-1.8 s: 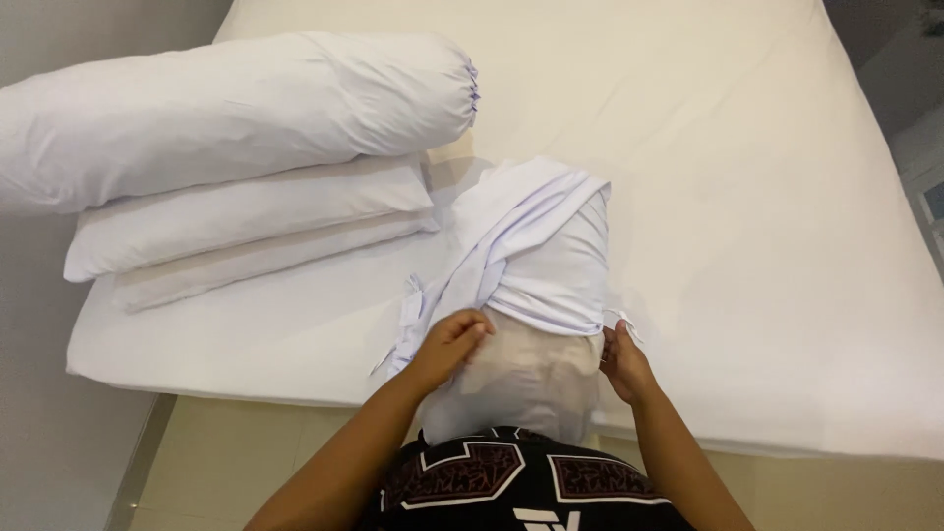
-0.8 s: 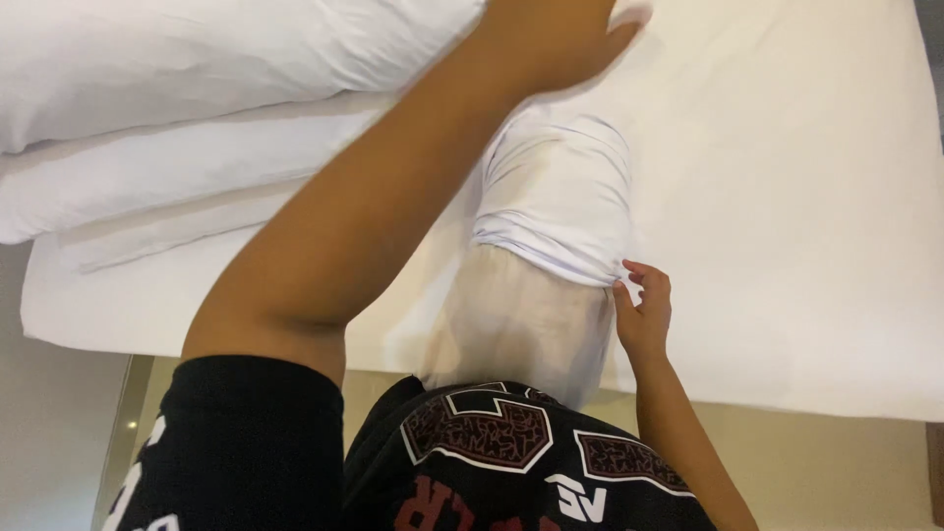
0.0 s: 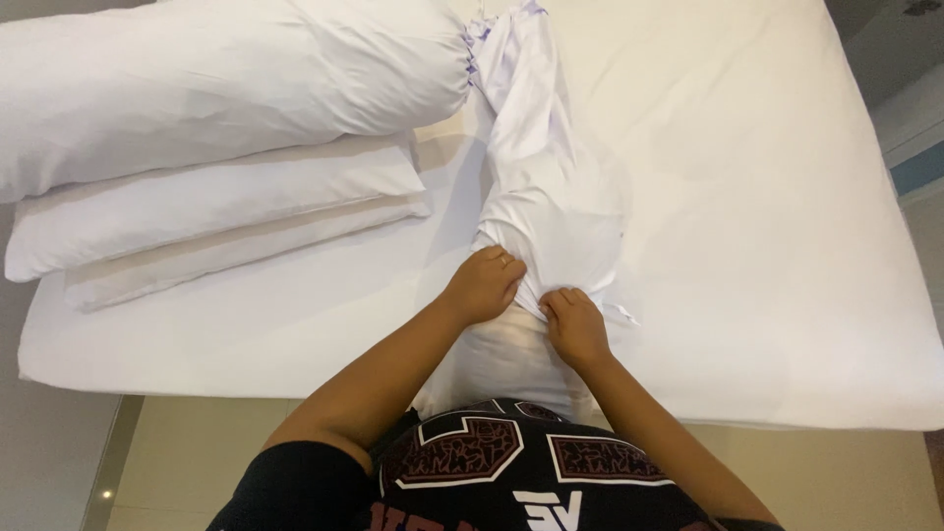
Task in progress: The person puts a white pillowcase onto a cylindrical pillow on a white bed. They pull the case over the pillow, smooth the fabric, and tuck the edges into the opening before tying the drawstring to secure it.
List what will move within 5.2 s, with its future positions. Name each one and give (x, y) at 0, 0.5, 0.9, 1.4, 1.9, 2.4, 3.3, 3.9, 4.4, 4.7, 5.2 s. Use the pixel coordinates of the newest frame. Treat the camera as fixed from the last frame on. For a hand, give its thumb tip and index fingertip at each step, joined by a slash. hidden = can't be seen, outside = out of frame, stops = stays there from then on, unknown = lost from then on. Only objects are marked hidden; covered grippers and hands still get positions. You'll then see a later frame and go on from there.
white drawstring pillowcase: (546, 192) (540, 203) (538, 190) (522, 205) (539, 206) (535, 203) (548, 192) (538, 211) (537, 205) (563, 201) (564, 208)
cream cylindrical pillow: (512, 347) (529, 344) (529, 335) (515, 350) (530, 343) (522, 335) (528, 323) (506, 316) (504, 307) (515, 305) (545, 318)
left hand: (517, 280)/(521, 271) (501, 319)/(508, 314) (520, 244)/(527, 221) (503, 327)/(498, 318) (505, 297)/(508, 289) (470, 215)/(470, 210) (460, 262)/(462, 255) (555, 380)/(570, 345) (539, 361)/(557, 346) (480, 263)/(493, 254) (488, 269)/(485, 270)
right hand: (543, 303)/(544, 306) (556, 312)/(557, 312) (569, 238)/(570, 236) (545, 297)/(545, 300) (580, 287)/(578, 285) (597, 247)/(594, 246) (607, 271)/(609, 263) (590, 306)/(592, 306) (580, 361)/(581, 362) (546, 324)/(540, 313) (490, 346)/(501, 297)

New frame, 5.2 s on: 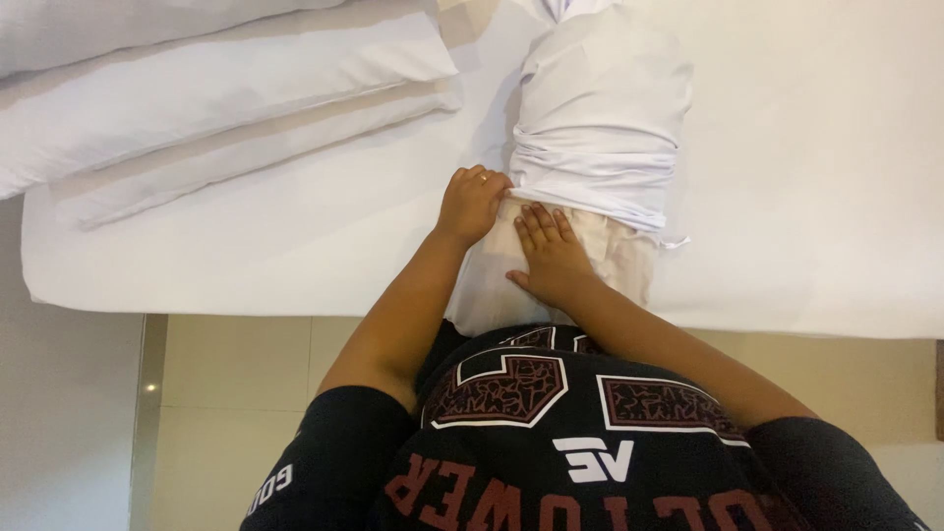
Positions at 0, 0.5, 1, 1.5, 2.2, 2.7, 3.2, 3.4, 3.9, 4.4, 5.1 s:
white drawstring pillowcase: (602, 118) (589, 129) (586, 121) (587, 133) (575, 154) (578, 180) (564, 163) (563, 171) (550, 215) (558, 195) (552, 182)
cream cylindrical pillow: (568, 248) (558, 274) (549, 275) (552, 293) (543, 309) (541, 320) (531, 301) (535, 306) (527, 340) (529, 332) (523, 314)
left hand: (507, 191)/(503, 192) (485, 247)/(491, 246) (506, 201)/(505, 197) (503, 248)/(504, 246) (524, 171)/(525, 172) (508, 224)/(510, 222) (477, 151)/(481, 152) (481, 154)/(489, 162) (452, 238)/(462, 239) (494, 194)/(496, 162) (483, 282)/(480, 277)
right hand: (506, 277)/(520, 223) (540, 297)/(526, 284) (601, 242)/(605, 246) (606, 260)/(609, 261) (646, 199)/(637, 201) (614, 272)/(608, 270) (657, 169)/(638, 167) (654, 167)/(633, 167) (628, 268)/(612, 268) (627, 210)/(644, 181) (578, 291)/(574, 288)

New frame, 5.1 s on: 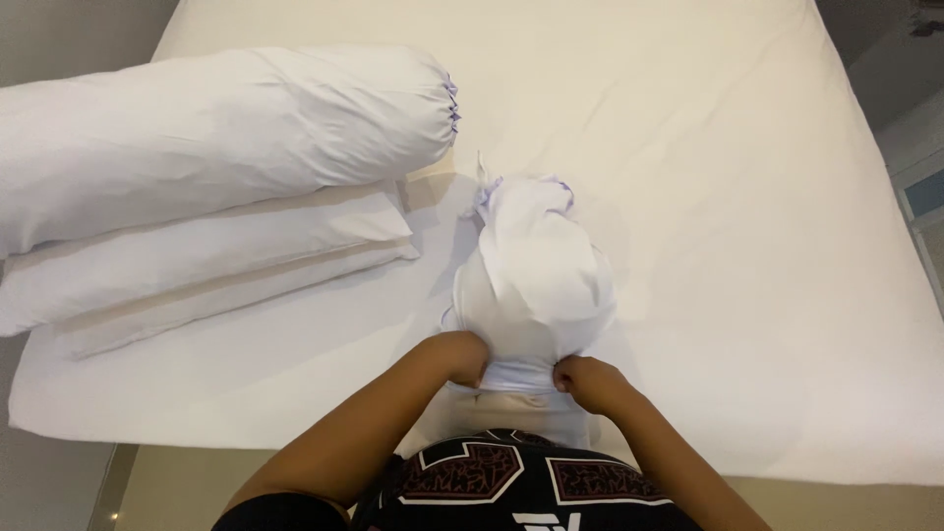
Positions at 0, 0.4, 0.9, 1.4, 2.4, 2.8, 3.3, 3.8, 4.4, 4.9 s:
white drawstring pillowcase: (531, 288) (526, 284) (534, 306) (548, 330) (541, 300) (544, 297) (548, 301) (563, 308) (565, 300) (574, 251)
cream cylindrical pillow: (513, 409) (507, 402) (510, 424) (502, 440) (521, 420) (518, 416) (536, 419) (554, 422) (558, 413) (541, 417)
left hand: (475, 378)/(473, 375) (473, 335)/(472, 332) (457, 257)/(466, 267) (468, 305)/(474, 304) (529, 304)/(529, 287) (520, 319)/(511, 319) (527, 379)/(518, 381) (538, 378)/(535, 372) (555, 366)/(553, 360) (558, 336)/(561, 292)
right hand: (561, 383)/(558, 381) (577, 335)/(576, 333) (614, 281)/(600, 283) (608, 372)/(602, 370) (556, 304)/(561, 287) (551, 326)/(552, 328) (558, 371)/(556, 370) (617, 199)/(611, 202) (576, 204)/(583, 216) (638, 142)/(663, 89)

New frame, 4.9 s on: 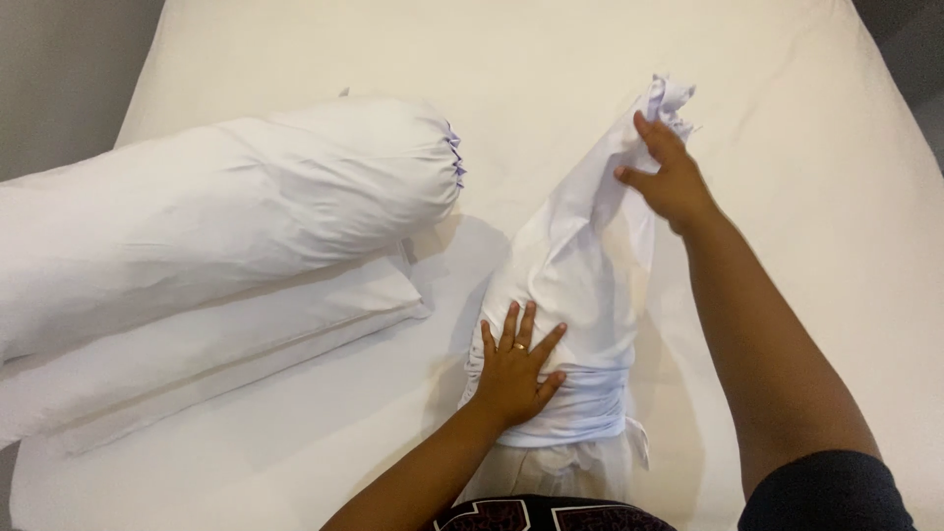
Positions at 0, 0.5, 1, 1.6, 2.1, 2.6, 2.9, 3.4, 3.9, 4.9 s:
white drawstring pillowcase: (572, 288) (550, 295) (543, 321) (547, 318) (548, 321) (539, 329) (535, 313) (543, 323) (551, 288) (513, 270)
cream cylindrical pillow: (558, 465) (530, 458) (535, 468) (536, 449) (540, 450) (527, 472) (522, 452) (544, 481) (541, 530) (509, 400)
left hand: (567, 376)/(564, 329) (493, 312)/(492, 302) (481, 362)/(477, 359) (471, 326)/(475, 321) (476, 327)/(476, 328) (462, 377)/(468, 380) (461, 369)/(471, 382) (495, 407)/(489, 388) outside/(541, 481) (569, 409)/(570, 361)
right hand: (624, 172)/(642, 117) (579, 325)/(583, 319) (588, 371)/(585, 371) (614, 351)/(613, 349) (616, 343)/(611, 342) (611, 385)/(614, 371) (570, 406)/(590, 374) (587, 390)/(602, 359) (630, 314)/(615, 306) (568, 365)/(578, 341)

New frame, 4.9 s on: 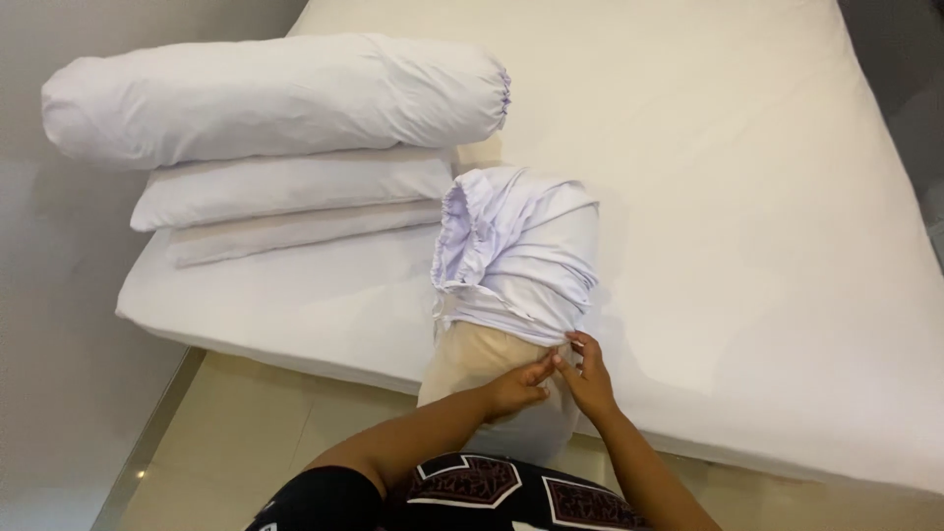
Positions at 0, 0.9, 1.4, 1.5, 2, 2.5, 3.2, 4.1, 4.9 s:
white drawstring pillowcase: (519, 254) (523, 287) (515, 249) (513, 275) (531, 289) (531, 292) (522, 291) (534, 295) (541, 286)
cream cylindrical pillow: (490, 369) (494, 382) (463, 401) (463, 401) (495, 410) (504, 419) (497, 409) (510, 418) (505, 405)
left hand: (546, 395)/(557, 350) (449, 300)/(440, 284) (480, 80)/outside (499, 96)/(511, 12) (510, 313)/(515, 299) (502, 352)/(504, 342) (467, 335)/(465, 327) (477, 408)/(476, 403) (484, 349)/(488, 344)
right hand: (554, 352)/(569, 332) (514, 229)/(517, 197) (623, 150)/(631, 140) (626, 174)/(640, 157) (554, 314)/(553, 302) (550, 357)/(549, 359) (587, 339)/(583, 320) (556, 410)/(555, 413) (560, 395)/(559, 390)

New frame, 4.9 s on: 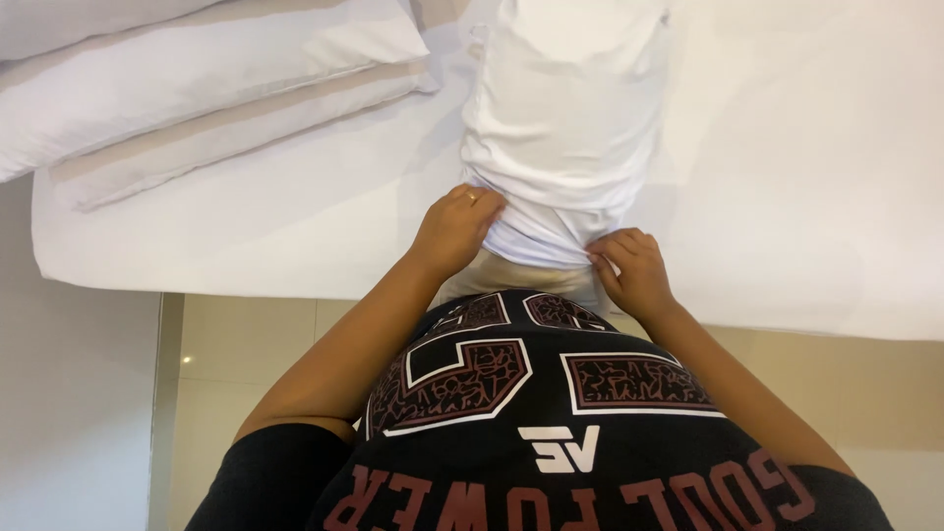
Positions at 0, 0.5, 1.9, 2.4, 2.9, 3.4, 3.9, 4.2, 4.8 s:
white drawstring pillowcase: (563, 125) (560, 129) (551, 147) (549, 151) (553, 142) (543, 162) (519, 156) (519, 165) (535, 166)
cream cylindrical pillow: (528, 276) (530, 276) (523, 297) (515, 288) (525, 283) (521, 306) (520, 312) (520, 313) (563, 311)
left hand: (498, 215)/(502, 208) (503, 228)/(506, 220) (488, 156)/(490, 119) (509, 136)/(504, 119) (505, 191)/(502, 191) (504, 160)/(515, 130) (602, 172)/(606, 148) (610, 173)/(609, 161) (623, 203)/(622, 202)
right hand: (589, 255)/(588, 251) (575, 259)/(583, 241) (631, 153)/(644, 126) (610, 168)/(610, 176) (615, 187)/(614, 194) (626, 147)/(622, 128) (616, 143)/(614, 132) (606, 160)/(609, 145) (599, 214)/(601, 205)

